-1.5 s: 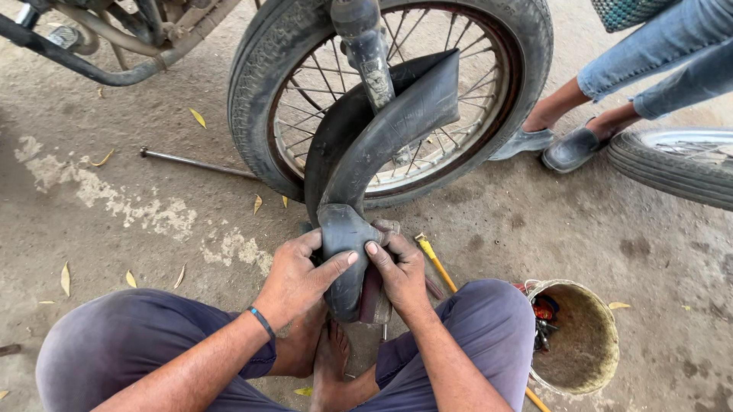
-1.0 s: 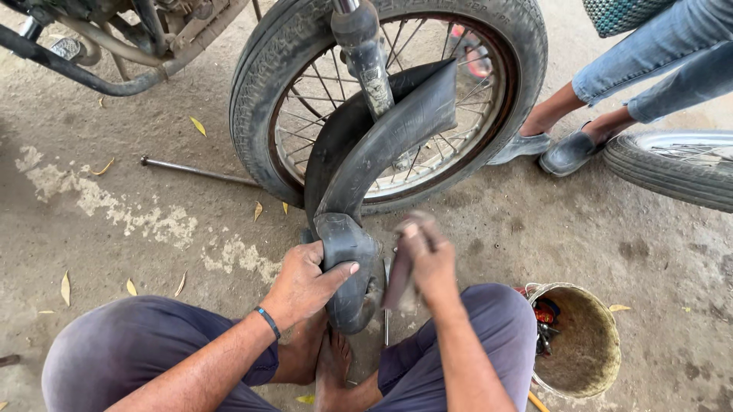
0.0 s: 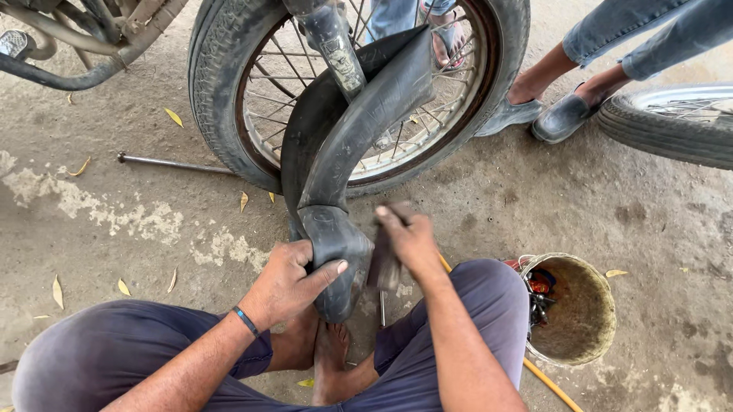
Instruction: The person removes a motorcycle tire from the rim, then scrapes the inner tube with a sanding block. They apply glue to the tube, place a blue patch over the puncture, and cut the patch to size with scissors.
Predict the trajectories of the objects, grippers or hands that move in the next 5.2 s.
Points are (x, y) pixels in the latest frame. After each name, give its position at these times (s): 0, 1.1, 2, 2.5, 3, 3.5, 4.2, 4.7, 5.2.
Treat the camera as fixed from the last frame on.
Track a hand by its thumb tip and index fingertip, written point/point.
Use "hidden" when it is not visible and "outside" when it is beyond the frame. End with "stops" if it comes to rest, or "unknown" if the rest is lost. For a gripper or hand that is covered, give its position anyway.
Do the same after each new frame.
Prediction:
maroon sanding block: (387, 252) (356, 282) (345, 306) (379, 244) (362, 280) (366, 257) (372, 251) (374, 262) (354, 284)
right hand: (382, 216)/(379, 220) (368, 237)/(377, 219) (361, 244)/(366, 230) (374, 228)/(385, 218) (371, 234)/(375, 218) (373, 231)/(377, 218) (375, 232)/(381, 219) (372, 233)/(376, 216) (369, 235)/(373, 223)

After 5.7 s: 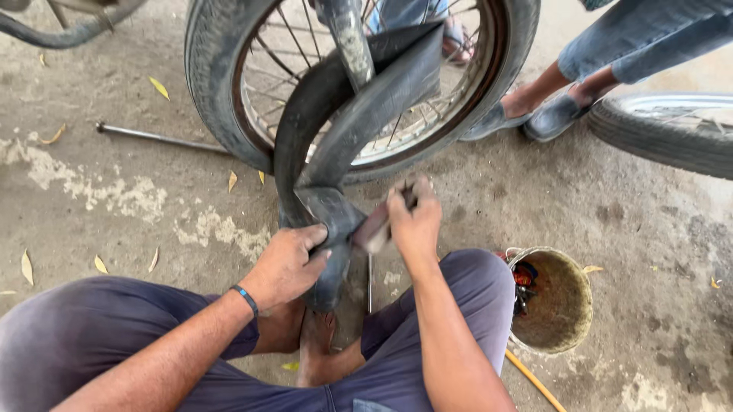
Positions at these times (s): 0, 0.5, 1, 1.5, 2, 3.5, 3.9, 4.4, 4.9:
maroon sanding block: (381, 223) (344, 276) (370, 226) (359, 255) (344, 268) (366, 230) (367, 244) (344, 280) (367, 233)
left hand: (328, 255)/(322, 247) (324, 254)/(328, 237) (326, 255)/(324, 246) (325, 252)/(328, 237) (324, 253)/(325, 247) (326, 257)/(331, 239) (333, 259)/(337, 242) (327, 255)/(325, 246) (326, 257)/(318, 248)
right hand: (382, 203)/(383, 198) (362, 224)/(366, 217) (374, 214)/(376, 207) (366, 217)/(370, 213) (355, 226)/(361, 216) (374, 213)/(377, 208) (370, 226)/(377, 216) (366, 225)/(369, 215) (373, 214)/(373, 208)

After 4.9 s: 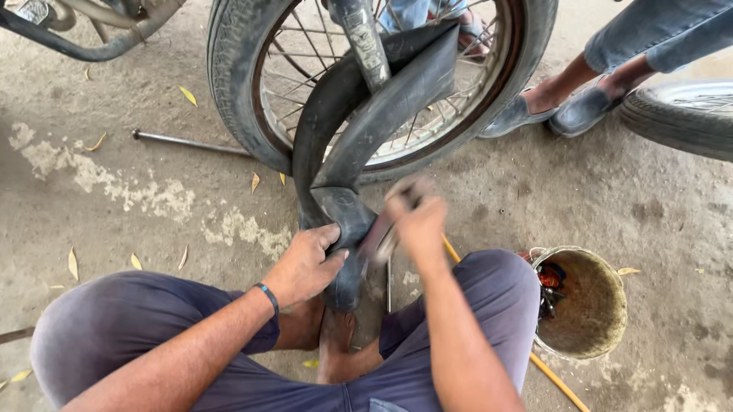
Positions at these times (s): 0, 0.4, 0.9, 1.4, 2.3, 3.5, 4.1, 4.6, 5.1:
maroon sanding block: (384, 229) (398, 216) (372, 263) (380, 237) (382, 267) (363, 257) (375, 255) (373, 241) (395, 221)
right hand: (389, 210)/(389, 204) (399, 200)/(400, 195) (382, 213)/(386, 207) (389, 211)/(389, 206) (389, 217)/(392, 213) (378, 213)/(380, 207) (384, 212)/(386, 203) (394, 208)/(396, 199) (396, 196)/(398, 194)

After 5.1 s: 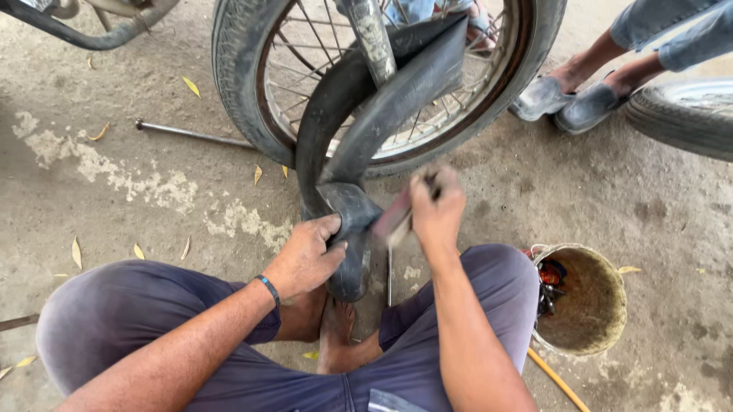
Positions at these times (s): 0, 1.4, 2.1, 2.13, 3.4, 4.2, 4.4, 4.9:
maroon sanding block: (397, 215) (391, 227) (383, 236) (376, 251) (372, 232) (387, 222) (356, 273) (378, 232)
left hand: (343, 246)/(343, 237) (337, 257)/(338, 245) stops
right hand: (399, 190)/(400, 188) (385, 205)/(390, 199) (378, 210)/(381, 199) (371, 216)/(375, 201) (377, 210)/(379, 201) (383, 204)/(386, 199) (365, 225)/(365, 217) (386, 205)/(389, 195)

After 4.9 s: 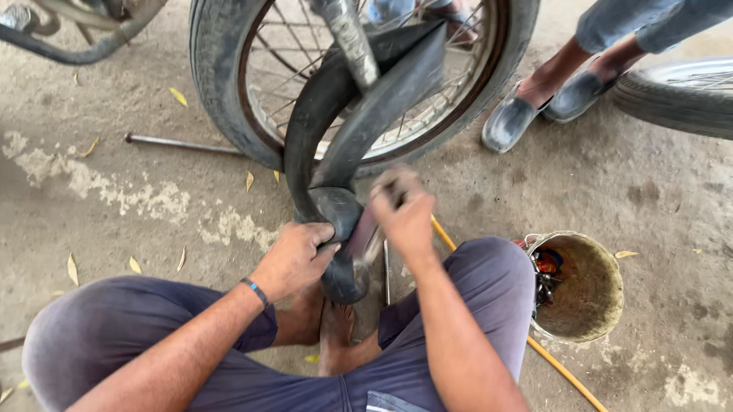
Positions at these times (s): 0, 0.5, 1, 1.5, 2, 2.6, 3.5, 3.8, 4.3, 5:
maroon sanding block: (369, 229) (373, 238) (356, 258) (385, 211) (367, 253) (385, 207) (354, 266) (374, 234) (346, 276) (342, 279)
right hand: (375, 202)/(377, 191) (375, 205)/(379, 197) (370, 209)/(376, 200) (394, 196)/(395, 191) (376, 203)/(375, 199) (393, 189)/(395, 183) (371, 206)/(374, 195) (377, 203)/(377, 194) (366, 212)/(369, 202) (356, 221)/(356, 213)

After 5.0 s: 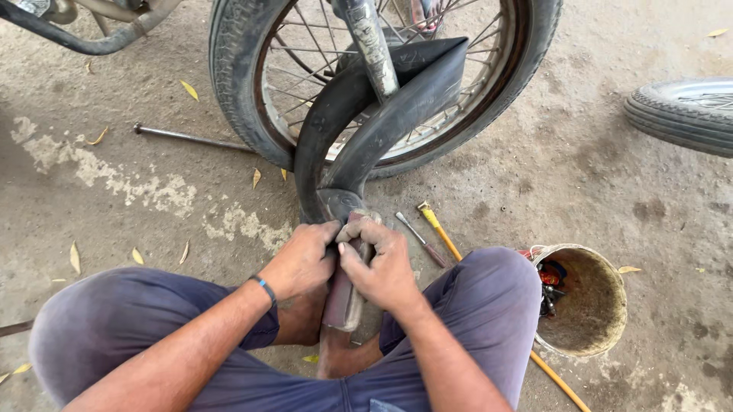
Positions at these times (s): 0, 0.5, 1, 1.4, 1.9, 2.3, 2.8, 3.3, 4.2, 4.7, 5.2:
maroon sanding block: (347, 280) (383, 227) (391, 229) (383, 248) (357, 272) (360, 254) (393, 215) (361, 276) (372, 238) (384, 226) (350, 272)
right hand: (364, 224)/(364, 216) (394, 205)/(394, 201) (394, 203)/(392, 198) (389, 210)/(389, 205) (376, 214)/(375, 206) (375, 206)/(379, 199) (399, 199)/(398, 196) (374, 218)/(376, 206) (379, 208)/(381, 202) (386, 203)/(388, 198) (377, 210)/(378, 205)

